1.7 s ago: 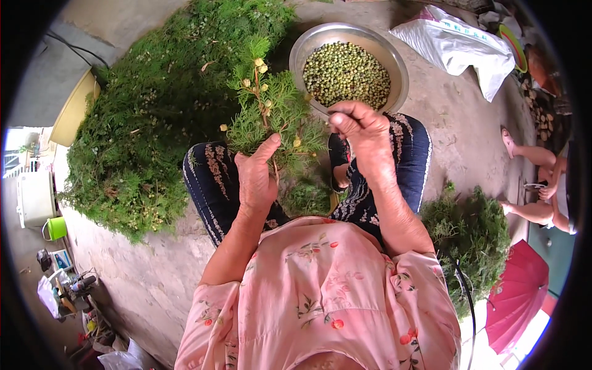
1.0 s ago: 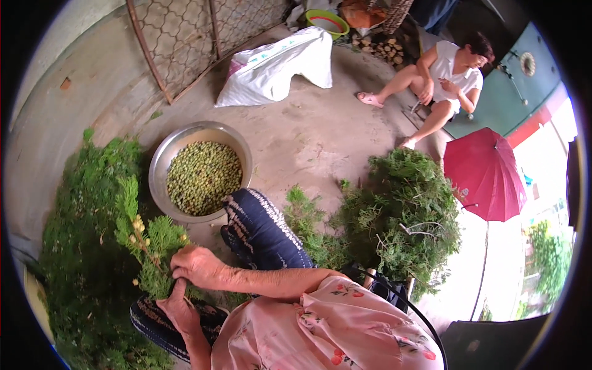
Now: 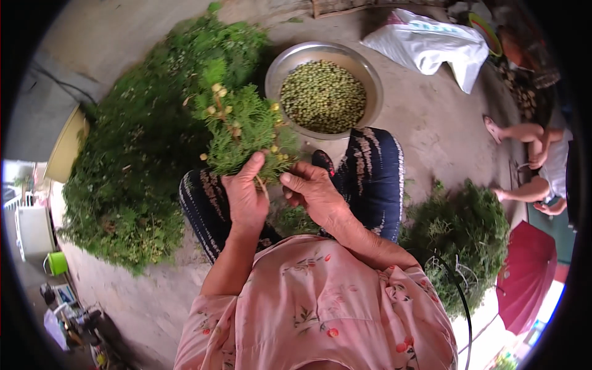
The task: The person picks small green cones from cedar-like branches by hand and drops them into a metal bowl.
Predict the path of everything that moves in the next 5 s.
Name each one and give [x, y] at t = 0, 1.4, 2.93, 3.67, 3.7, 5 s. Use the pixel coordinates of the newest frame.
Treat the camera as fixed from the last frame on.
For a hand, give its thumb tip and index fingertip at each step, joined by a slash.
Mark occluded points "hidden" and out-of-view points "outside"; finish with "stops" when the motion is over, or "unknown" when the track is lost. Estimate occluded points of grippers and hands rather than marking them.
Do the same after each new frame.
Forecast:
cedar branch with cones: [240, 129] [248, 153] [233, 155] [242, 156] stops
left hand: [263, 158]/[260, 145] [280, 186]/[275, 175] [266, 182]/[261, 176] [262, 178]/[243, 190] [264, 180]/[249, 186] [273, 188]/[269, 180]
right hand: [285, 173]/[283, 174] [284, 173]/[284, 167] [283, 182]/[282, 170] [298, 174]/[294, 171] [297, 173]/[294, 171] [317, 150]/[314, 154]

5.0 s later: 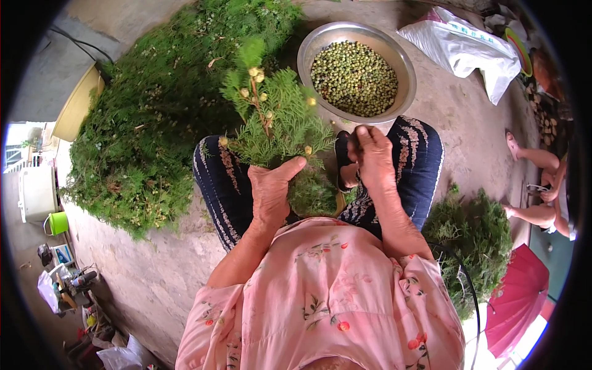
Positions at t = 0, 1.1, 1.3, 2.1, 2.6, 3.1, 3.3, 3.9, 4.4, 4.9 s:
cedar branch with cones: [272, 118] [255, 128] [249, 126] [282, 125] [282, 129] [293, 133] [295, 136] [281, 138] [272, 142] [304, 149]
left hand: [305, 159]/[301, 149] [277, 156]/[267, 154] [274, 154]/[263, 155] [299, 162]/[299, 154] [291, 161]/[291, 159] [294, 179]/[286, 148] [290, 167]/[290, 158] [273, 156]/[282, 162] [261, 151]/[265, 156] [297, 162]/[281, 145]
right hand: [354, 127]/[350, 131] [365, 105]/[358, 101] [394, 68]/[388, 64] [317, 113]/[321, 105] [358, 100]/[356, 99] [332, 116]/[326, 113] [325, 115]/[318, 108] [325, 131]/[319, 120] [329, 136]/[326, 116] [333, 132]/[329, 118]

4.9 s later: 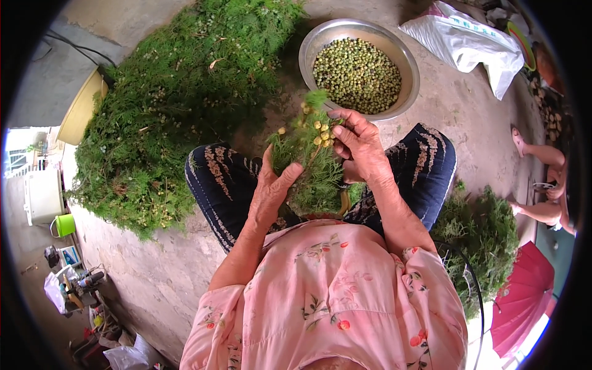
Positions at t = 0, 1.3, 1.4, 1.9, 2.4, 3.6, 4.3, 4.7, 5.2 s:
cedar branch with cones: [305, 148] [293, 141] [291, 132] [288, 132] [281, 124] [297, 129] [291, 142] [291, 142] [299, 148]
left hand: [298, 161]/[283, 145] [301, 170]/[291, 155] [297, 160]/[294, 152] [291, 156]/[294, 159] [289, 153]/[289, 152] [292, 154]/[290, 145] [288, 156]/[295, 155] [290, 154]/[297, 155] [296, 156]/[301, 159]
right hand: [334, 130]/[330, 116] [357, 112]/[351, 110] [343, 124]/[336, 122] [317, 148]/[312, 148] [322, 149]/[317, 146] [300, 162]/[307, 158] [296, 161]/[296, 153] [328, 139]/[324, 134] [311, 148]/[310, 128]

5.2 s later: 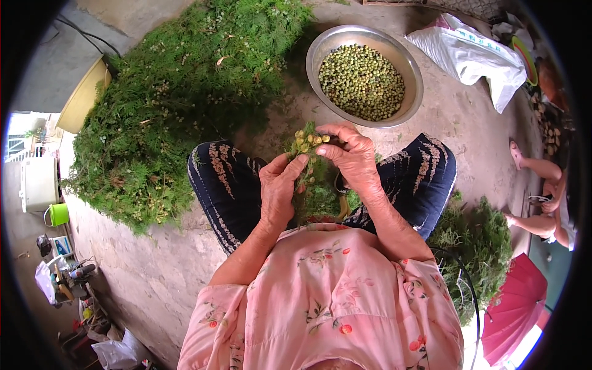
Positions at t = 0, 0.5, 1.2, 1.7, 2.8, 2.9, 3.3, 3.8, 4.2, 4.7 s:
cedar branch with cones: [306, 150] [307, 150] [303, 151] [299, 152] [302, 158] [302, 156] [298, 149] [294, 147] [300, 152] [294, 148]
right hand: [318, 150]/[319, 131] [329, 137]/[325, 134] [335, 140]/[331, 135] [352, 129]/[348, 129] [319, 152]/[311, 150] [325, 149]/[317, 147] [336, 143]/[333, 142] [308, 163]/[307, 145] [315, 156]/[309, 152] [333, 144]/[323, 141]

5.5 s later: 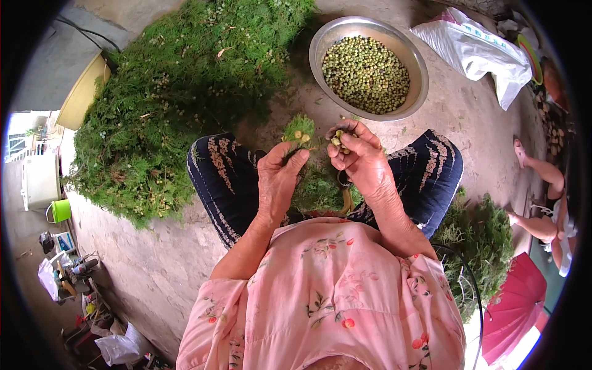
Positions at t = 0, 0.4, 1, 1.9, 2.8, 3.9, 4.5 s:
cedar branch with cones: [296, 140] [303, 153] [307, 153] [287, 140] hidden hidden hidden
left hand: [307, 153]/[306, 149] [311, 155]/[308, 150] [309, 148]/[309, 146] [266, 134]/[273, 135] [236, 123]/[238, 123] [304, 153]/[303, 144] [312, 156]/[312, 143]
right hand: [345, 131]/[340, 128] [313, 150]/[316, 138] [341, 130]/[333, 136] [422, 69]/[421, 64] [293, 169]/[298, 180] [326, 159]/[328, 152] [312, 152]/[316, 140]

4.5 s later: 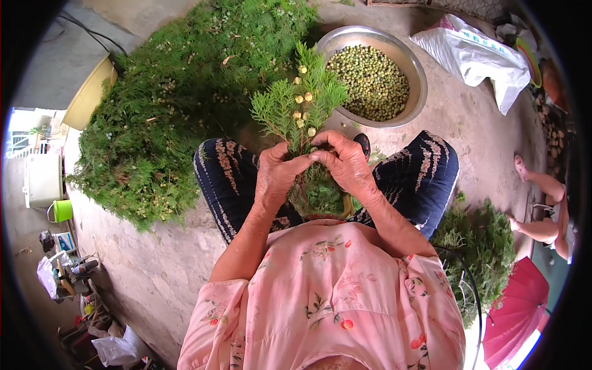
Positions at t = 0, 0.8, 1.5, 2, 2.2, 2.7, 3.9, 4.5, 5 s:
cedar branch with cones: [299, 109] [248, 42] [251, 1] [254, 7] [259, 6] [259, 7] [253, 6] [252, 9] [263, 8]
handful of small green cones: hidden [316, 72] [289, 19] [299, 9] hidden hidden hidden [291, 15] hidden
left hand: [312, 158]/[312, 146] [286, 92]/[279, 71] [282, 23]/[276, 15] [276, 26]/[271, 19] [280, 28]/[276, 22] [269, 26]/[270, 21] [263, 24]/[265, 23] [268, 25]/[268, 26] [269, 29]/[271, 31]
right hand: [312, 154]/[316, 143] [327, 57]/[316, 63] [293, 10]/[288, 16] outside/[298, 2] [279, 12]/[282, 13] [278, 17]/[276, 18] [270, 21]/[270, 14] [291, 2]/[285, 6] [273, 15]/[275, 18]

